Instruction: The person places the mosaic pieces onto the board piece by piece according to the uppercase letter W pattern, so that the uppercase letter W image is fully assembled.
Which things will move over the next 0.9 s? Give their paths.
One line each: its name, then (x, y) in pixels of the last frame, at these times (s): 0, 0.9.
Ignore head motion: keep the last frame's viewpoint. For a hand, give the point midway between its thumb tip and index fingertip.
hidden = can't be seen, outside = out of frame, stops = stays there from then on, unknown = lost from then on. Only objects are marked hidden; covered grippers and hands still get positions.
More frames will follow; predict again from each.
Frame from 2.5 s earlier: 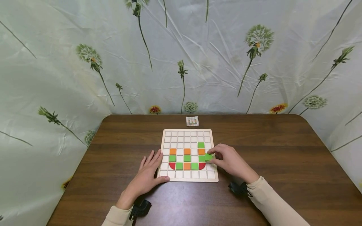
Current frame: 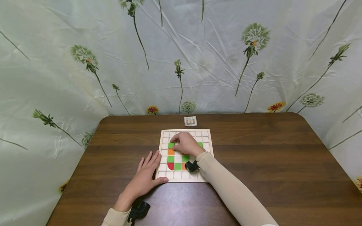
right hand: (168, 146) (182, 142)

